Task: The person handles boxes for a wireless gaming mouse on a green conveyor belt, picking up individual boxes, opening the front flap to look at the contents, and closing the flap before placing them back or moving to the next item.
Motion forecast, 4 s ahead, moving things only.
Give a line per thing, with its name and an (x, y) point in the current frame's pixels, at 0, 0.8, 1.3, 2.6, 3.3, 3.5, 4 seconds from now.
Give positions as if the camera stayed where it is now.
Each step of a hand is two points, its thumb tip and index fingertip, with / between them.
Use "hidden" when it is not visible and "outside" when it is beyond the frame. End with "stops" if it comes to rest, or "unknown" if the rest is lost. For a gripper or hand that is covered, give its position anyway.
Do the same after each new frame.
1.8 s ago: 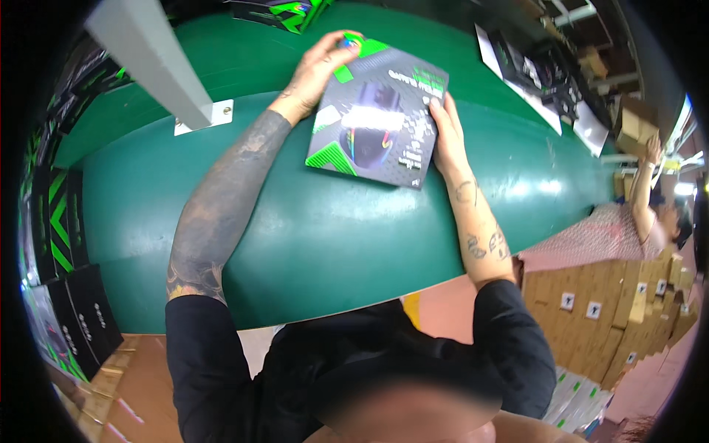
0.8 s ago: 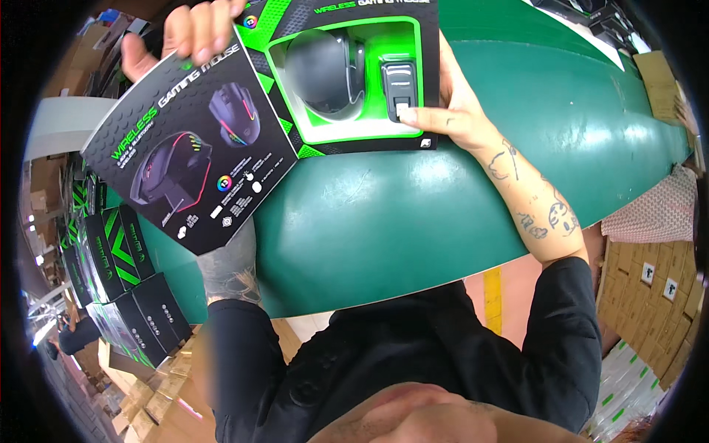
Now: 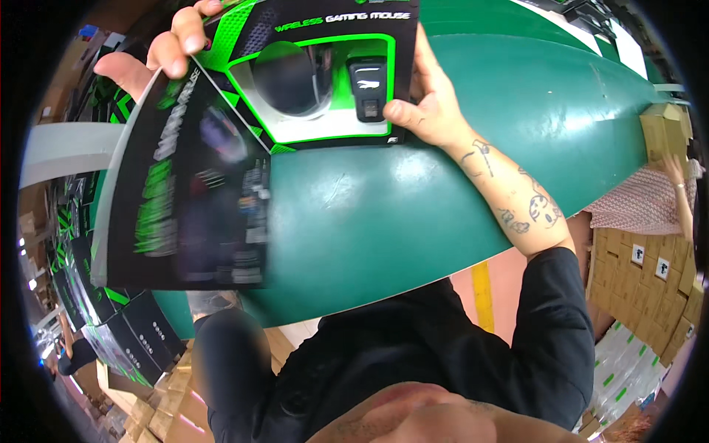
black and green gaming mouse box: (319, 72) (271, 31) (128, 74) stops
black and green gaming mouse box: hidden hidden outside outside (303, 72) (324, 71) (320, 56)
left hand: (108, 67)/(180, 61) (198, 36)/(216, 22) (328, 50)/(322, 47) (345, 37)/(337, 42) (293, 17)/outside (229, 32)/(233, 12) (257, 24)/(271, 19)
right hand: (384, 109)/(411, 17) (455, 33)/(403, 29) (413, 31)/(419, 19) outside (401, 117)/(414, 41) (395, 124)/(397, 38) (404, 99)/(408, 38)

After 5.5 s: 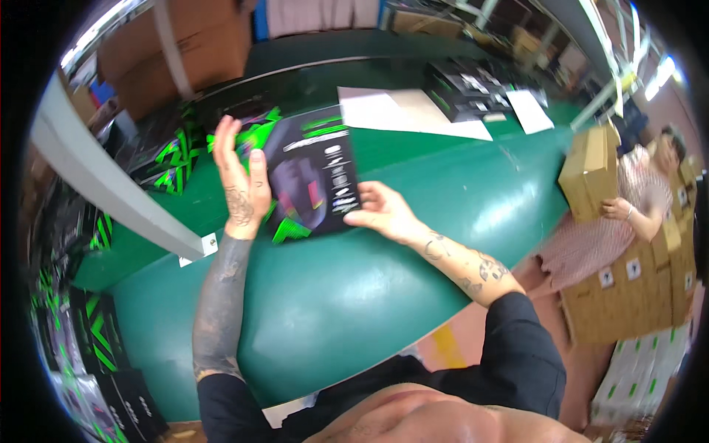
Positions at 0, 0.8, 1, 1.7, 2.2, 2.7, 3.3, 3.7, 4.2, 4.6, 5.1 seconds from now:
black and green gaming mouse box: (305, 177) (299, 231) (301, 226) (292, 213) (288, 214) (285, 193) (207, 149) stops
black and green gaming mouse box: hidden hidden hidden hidden hidden (420, 99) (420, 99) (424, 88) (306, 200) (304, 211) (311, 201)
left hand: (269, 147)/(248, 121) (183, 149)/(230, 187) (182, 150)/(222, 190) (179, 147)/(219, 133) (172, 151)/(221, 126) (227, 160)/(236, 160) (282, 182)/(278, 189) (285, 179)/(281, 186) (270, 155)/(261, 137) (192, 157)/(227, 183) (239, 152)/(261, 145)
right hand: (351, 214)/(355, 185) (354, 269)/(345, 218) (349, 267)/(345, 219) (351, 247)/(347, 194) (355, 257)/(343, 199) (399, 178)/(364, 177) (395, 144)/(401, 119) (423, 114)/(434, 91) (353, 241)/(347, 203) (357, 260)/(345, 207) (363, 243)/(353, 193)

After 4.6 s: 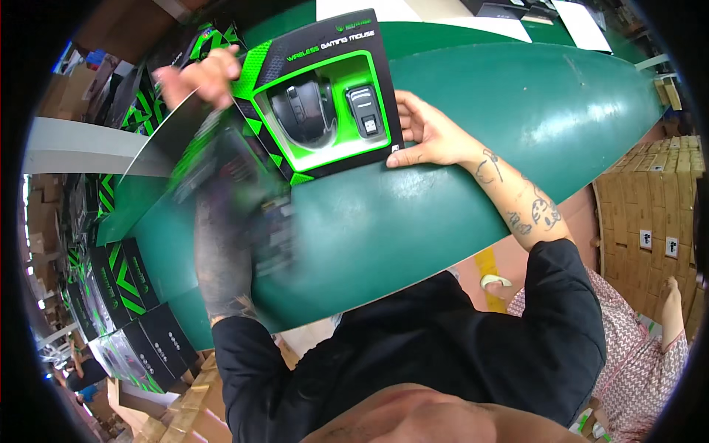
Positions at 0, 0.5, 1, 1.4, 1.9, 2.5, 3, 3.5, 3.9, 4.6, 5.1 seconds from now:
black and green gaming mouse box: (321, 102) (337, 90) (287, 5) stops
black and green gaming mouse box: outside outside outside outside outside outside (307, 87) (322, 104) (313, 98) (339, 88) (271, 1)
left hand: (172, 68)/(219, 84) (236, 46)/(268, 34) (303, 91)/(285, 70) (309, 89)/(295, 78) (312, 85)/(296, 77) (303, 59)/(274, 43) (275, 29)/(247, 9) (141, 61)/(201, 102) (140, 58)/(194, 88) (245, 43)/(267, 43) (242, 45)/(252, 44)
right hand: (393, 161)/(380, 96) (401, 140)/(391, 80) (420, 70)/(422, 54) (474, 12)/outside (479, 3)/outside outside (392, 132)/(385, 77) (398, 148)/(384, 84) (394, 155)/(380, 82) (423, 111)/(388, 79) (447, 62)/(418, 60)

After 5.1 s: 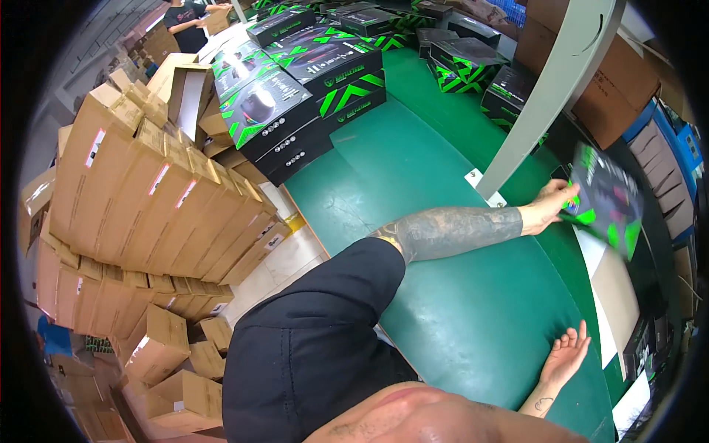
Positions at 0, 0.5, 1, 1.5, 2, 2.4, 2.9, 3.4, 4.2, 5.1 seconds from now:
black and green gaming mouse box: (604, 199) (575, 174) stops
black and green gaming mouse box: hidden (662, 310) (659, 322) (666, 307) (575, 277) (568, 278) (566, 277) (558, 273) (569, 147) (569, 147)
black and green gaming mouse box: hidden (636, 341) (636, 341) (636, 341) (636, 341) (636, 341) (636, 341) (636, 341) (634, 324) (608, 280)
left hand: (579, 196)/(574, 196) (550, 243)/(549, 238) (551, 250)/(546, 244) (567, 235)/(573, 223) (600, 246)/(612, 227) (589, 138)/(577, 188) (602, 169)/(599, 218) (581, 220)/(577, 220) (557, 260)/(557, 251) (580, 231)/(585, 204)
right hand: (589, 341)/(583, 321) (586, 308)/(604, 298) (653, 315)/(664, 302) (626, 320)/(639, 325) (541, 311)/(553, 296) (525, 328)/(557, 300) (535, 330)/(562, 300) (567, 335)/(570, 310) (617, 321)/(633, 315) (602, 331)/(614, 320)

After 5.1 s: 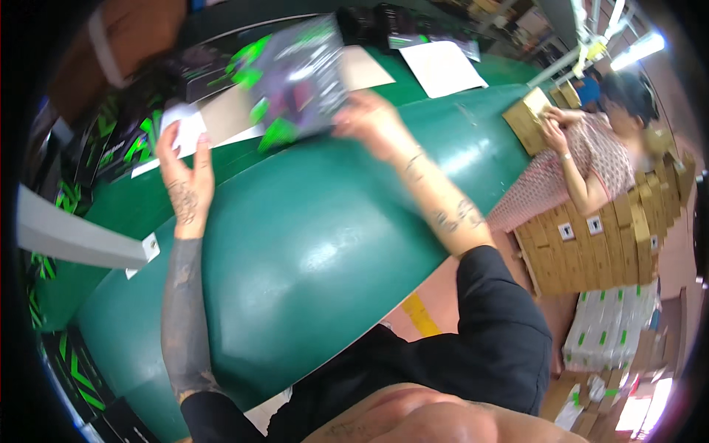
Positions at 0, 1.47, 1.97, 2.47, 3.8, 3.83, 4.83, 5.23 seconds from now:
black and green gaming mouse box: (294, 83) (254, 170) (210, 102) (152, 98) stops
black and green gaming mouse box: hidden hidden hidden (394, 29) (283, 172) (284, 176) (282, 192) (291, 185)
left hand: (204, 138)/(177, 122) (193, 122)/(171, 113) (145, 134)/(153, 125) (205, 171)/(197, 163) (236, 130)/(234, 126) (242, 132)/(235, 127) (102, 138)/(159, 201) (205, 114)/(237, 114)
right hand: (344, 110)/(340, 87) (318, 200)/(285, 166) (356, 129)/(322, 132) (303, 149)/(304, 123) (317, 134)/(297, 119) (315, 134)/(294, 114) (328, 171)/(328, 123) (345, 142)/(319, 136)

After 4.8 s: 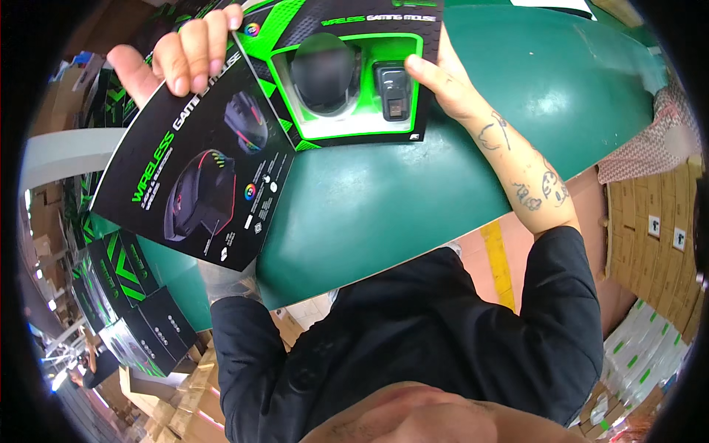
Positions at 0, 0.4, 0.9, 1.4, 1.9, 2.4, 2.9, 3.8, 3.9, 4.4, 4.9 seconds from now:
black and green gaming mouse box: (343, 75) (365, 74) (307, 1) outside outside outside outside outside outside outside hidden
black and green gaming mouse box: outside outside outside outside outside outside (290, 36) (343, 30) (345, 29) (344, 42) (361, 25)
left hand: (114, 60)/(177, 96) (244, 3)/outside (241, 33)/(252, 27) (312, 56)/(301, 50) (320, 59)/(304, 55) (330, 49)/(312, 47) (268, 9)/(262, 3) outside outside (141, 31)/(193, 78) (141, 7)/(190, 47)
right hand: (407, 57)/(411, 9) (432, 29)/(401, 24) (458, 9)/(414, 20) (382, 0)/outside outside outside (380, 79)/(350, 63) (379, 58)/(388, 13) (391, 45)/(389, 9) (388, 80)/(395, 24) (433, 37)/(415, 13)

